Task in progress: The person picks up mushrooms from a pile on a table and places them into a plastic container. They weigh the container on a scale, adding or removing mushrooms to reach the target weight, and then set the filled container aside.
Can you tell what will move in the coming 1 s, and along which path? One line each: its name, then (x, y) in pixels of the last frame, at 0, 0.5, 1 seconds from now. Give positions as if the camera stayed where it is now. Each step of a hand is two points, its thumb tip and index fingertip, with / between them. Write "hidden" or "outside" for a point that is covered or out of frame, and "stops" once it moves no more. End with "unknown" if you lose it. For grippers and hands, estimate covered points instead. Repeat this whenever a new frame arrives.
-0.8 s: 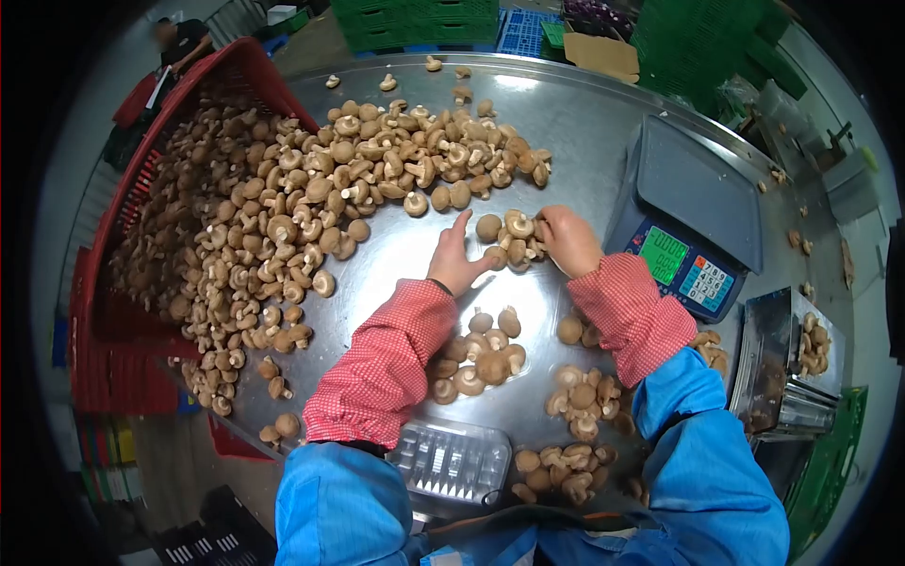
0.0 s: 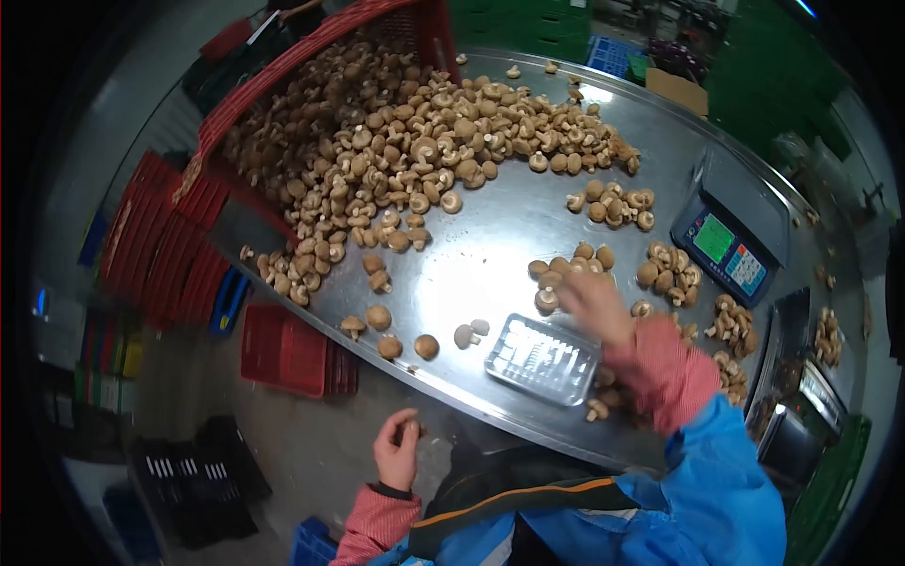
left hand: (415, 425)/(414, 413) (350, 460)/(354, 459) (390, 453)/(392, 456)
right hand: (563, 294)/(562, 287) (566, 227)/(565, 196) (611, 187)/(614, 183)

